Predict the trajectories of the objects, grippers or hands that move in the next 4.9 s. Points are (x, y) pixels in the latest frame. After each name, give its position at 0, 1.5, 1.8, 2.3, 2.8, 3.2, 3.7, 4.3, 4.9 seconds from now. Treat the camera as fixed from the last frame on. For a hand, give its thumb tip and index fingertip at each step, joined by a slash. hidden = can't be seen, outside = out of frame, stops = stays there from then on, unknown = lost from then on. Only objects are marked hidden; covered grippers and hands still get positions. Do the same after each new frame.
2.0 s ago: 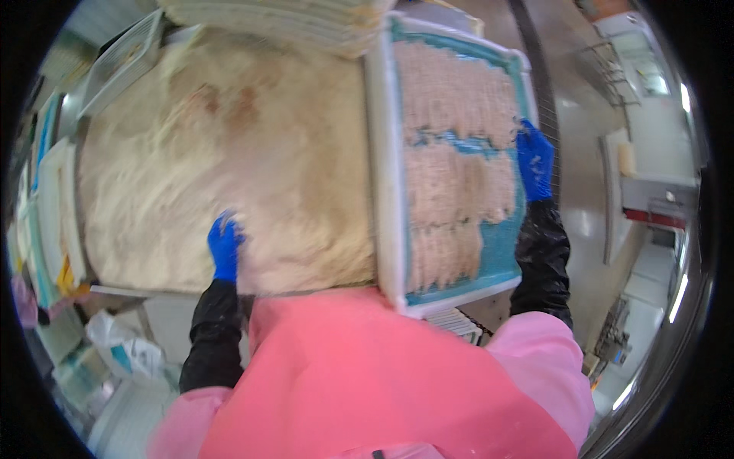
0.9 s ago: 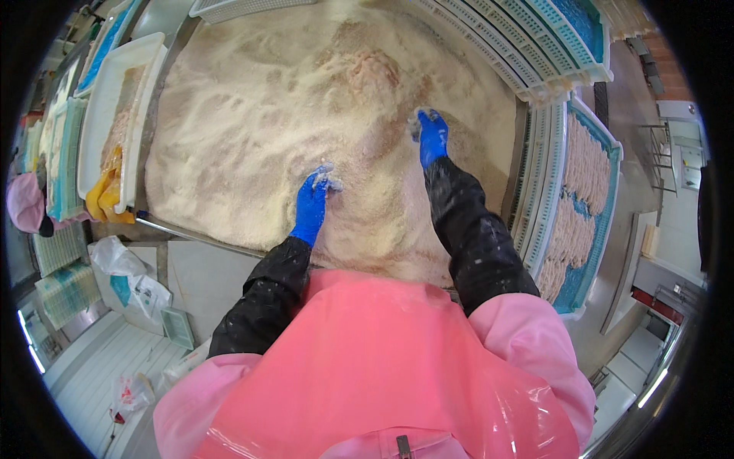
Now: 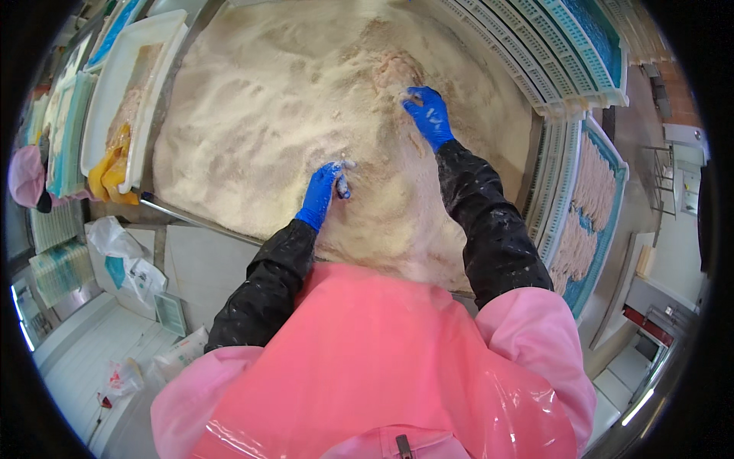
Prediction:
breaded meat strip: hidden hidden (338, 171) (353, 190) (381, 198) (387, 202) (393, 207) (341, 196) (364, 202)
left hand: (338, 165)/(352, 167) (327, 174)/(334, 159) (331, 162)/(330, 144) (342, 175)/(358, 161) (365, 178)/(371, 156) (366, 176)/(387, 159) (397, 203)/(394, 181) (328, 174)/(346, 159) (355, 175)/(359, 154)
right hand: (404, 101)/(407, 91) (418, 155)/(418, 148) (422, 190)/(422, 177) (406, 180)/(412, 170) (386, 210)/(397, 190) (400, 211)/(405, 200) (399, 208)/(402, 175) (399, 184)/(400, 174) (380, 230)/(378, 213)

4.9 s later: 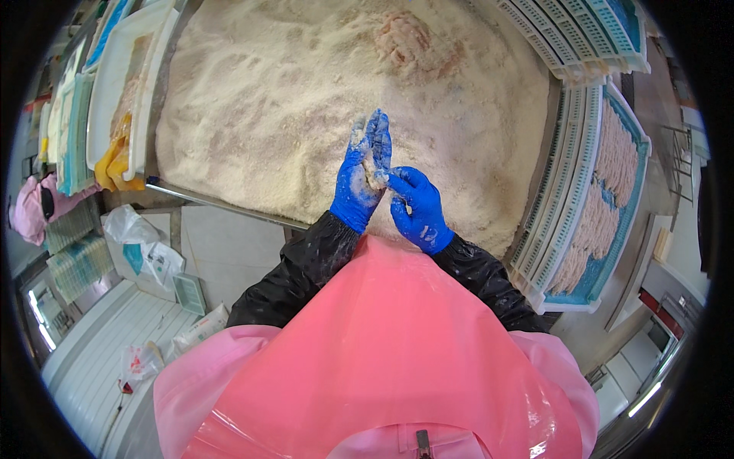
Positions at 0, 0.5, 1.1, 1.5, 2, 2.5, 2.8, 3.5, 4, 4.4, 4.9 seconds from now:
breaded meat strip: (370, 168) (386, 160) (345, 151) (344, 153) (344, 156) (343, 154) (350, 161) (345, 164) (349, 172) (361, 174) (375, 170)
long thin meat strip: hidden hidden hidden (404, 49) (409, 84) (405, 150) stops
left hand: (360, 139)/(364, 117) (406, 157)/(389, 119) (339, 132)/(352, 113) (339, 132)/(349, 115) (337, 138)/(347, 119) (336, 133)/(349, 117) (347, 143)/(359, 123) (338, 145)/(351, 128) (345, 151)/(359, 135) (360, 152)/(371, 135) (374, 149)/(389, 134)
right hand: (388, 197)/(385, 179) (406, 165)/(399, 123) (416, 90)/(428, 76) (396, 68)/(403, 58) (411, 103)/(416, 103) (426, 165)/(431, 157) (457, 67)/(468, 48) (482, 98)/(483, 92) (476, 116)/(477, 107) (479, 121)/(484, 123) (492, 175)/(494, 158)

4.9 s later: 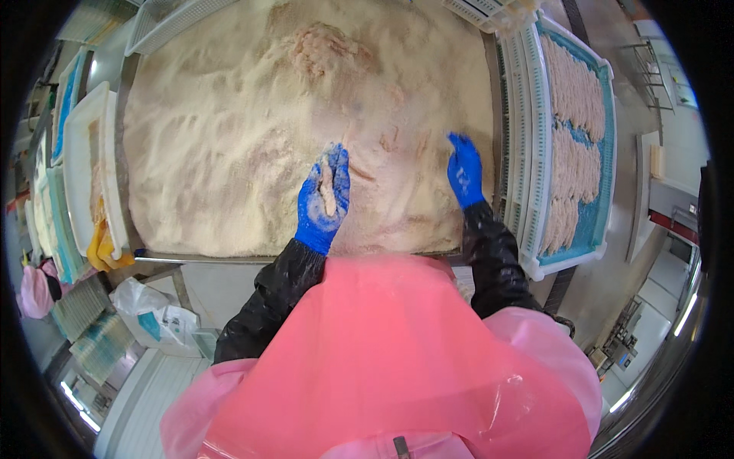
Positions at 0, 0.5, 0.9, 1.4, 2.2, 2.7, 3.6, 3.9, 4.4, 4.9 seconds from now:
breaded meat strip: (328, 188) (343, 188) (352, 184) (390, 190) (497, 199) (534, 209) (579, 225) stops
long thin meat strip: (354, 170) (354, 170) (354, 170) (354, 170) (354, 170) (354, 170) (354, 170) (354, 170) (357, 184) (339, 166)
left hand: (317, 170)/(329, 150) (334, 170)/(345, 150) (342, 169)/(355, 150) (384, 164)/(381, 138) (520, 209)/(511, 166) (541, 196)/(535, 168) (442, 214)/(419, 181) (334, 201)/(316, 181) (318, 169)/(311, 149) (330, 160)/(337, 147)
right hand: (452, 153)/(448, 136) (436, 176)/(429, 167) (423, 176)/(424, 163) (404, 209)/(407, 206) (513, 221)/(500, 190) (576, 224)/(570, 196) (602, 220)/(598, 206) (547, 238)/(546, 216) (364, 207)/(373, 197) (348, 163)/(352, 137)

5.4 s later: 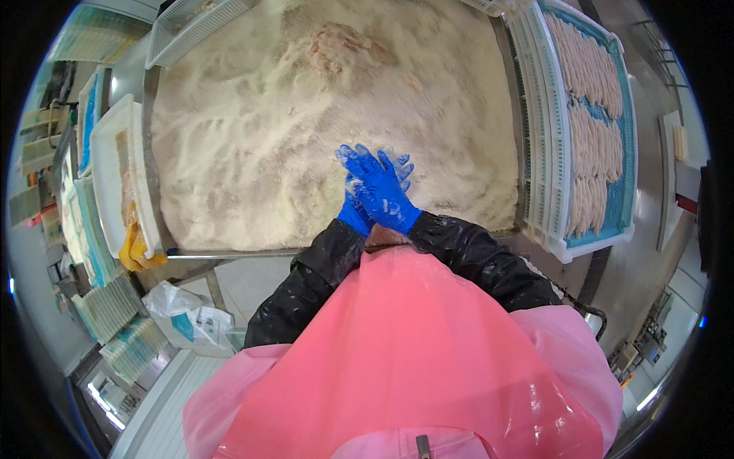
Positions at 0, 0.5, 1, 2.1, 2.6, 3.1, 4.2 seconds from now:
long thin meat strip: (367, 184) (466, 181) (626, 130) hidden hidden hidden hidden
breaded meat strip: hidden hidden hidden hidden (419, 130) (407, 177) (391, 163)
left hand: (357, 158)/(393, 152) (349, 166)/(381, 165) (332, 159)/(358, 165) (398, 161)/(392, 138) (352, 181)/(346, 158) (361, 173)/(358, 154) (349, 149)/(386, 136)
right hand: (369, 159)/(394, 147) (470, 171)/(452, 177) (627, 142)/(625, 136) (478, 153)/(479, 133) (433, 122)/(428, 122) (420, 170)/(415, 164) (392, 127)/(384, 108)

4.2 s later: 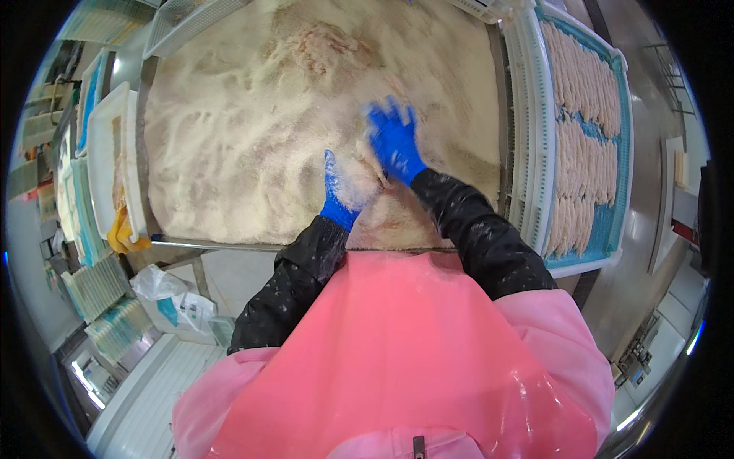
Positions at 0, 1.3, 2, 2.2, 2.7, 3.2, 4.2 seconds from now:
breaded meat strip: (369, 166) (332, 171) (392, 157) (413, 169) (508, 170) (597, 226) (594, 224)
left hand: (329, 149)/(367, 139) (305, 149)/(324, 127) (389, 160)/(378, 124) (412, 162)/(407, 126) (521, 189)/(510, 146) (574, 207)/(560, 161) (344, 197)/(338, 167)
right hand: (373, 130)/(369, 111) (376, 165)/(379, 145) (417, 179)/(407, 127) (437, 188)/(431, 131) (552, 201)/(544, 150) (614, 228)/(605, 206) (377, 162)/(382, 138)

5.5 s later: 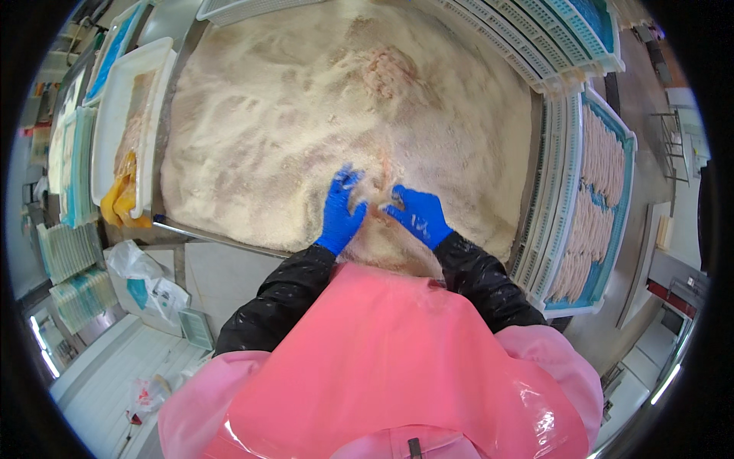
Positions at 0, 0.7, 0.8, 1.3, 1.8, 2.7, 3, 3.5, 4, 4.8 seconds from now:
pink meat strip: (387, 172) (371, 201) (371, 204) (527, 243) (600, 240) hidden hidden hidden hidden hidden
pink meat strip: hidden hidden hidden hidden hidden hidden (404, 71) (404, 92) (392, 178) (390, 195)
left hand: (364, 200)/(363, 174) (383, 174)/(394, 164) (371, 177)/(386, 172) (372, 182)/(391, 188) (362, 175)/(376, 181) (375, 193)/(387, 192) (381, 190)/(391, 194) (382, 190)/(395, 194) (345, 177)/(344, 163) (374, 174)/(408, 178)
right hand: (395, 201)/(398, 192) (376, 180)/(390, 168) (383, 188)/(388, 165) (539, 239)/(520, 229) (609, 235)/(610, 230) (405, 140)/(406, 127) (404, 74)/(408, 68) (406, 99)/(408, 92) (429, 194)/(425, 177) (405, 193)/(406, 185)

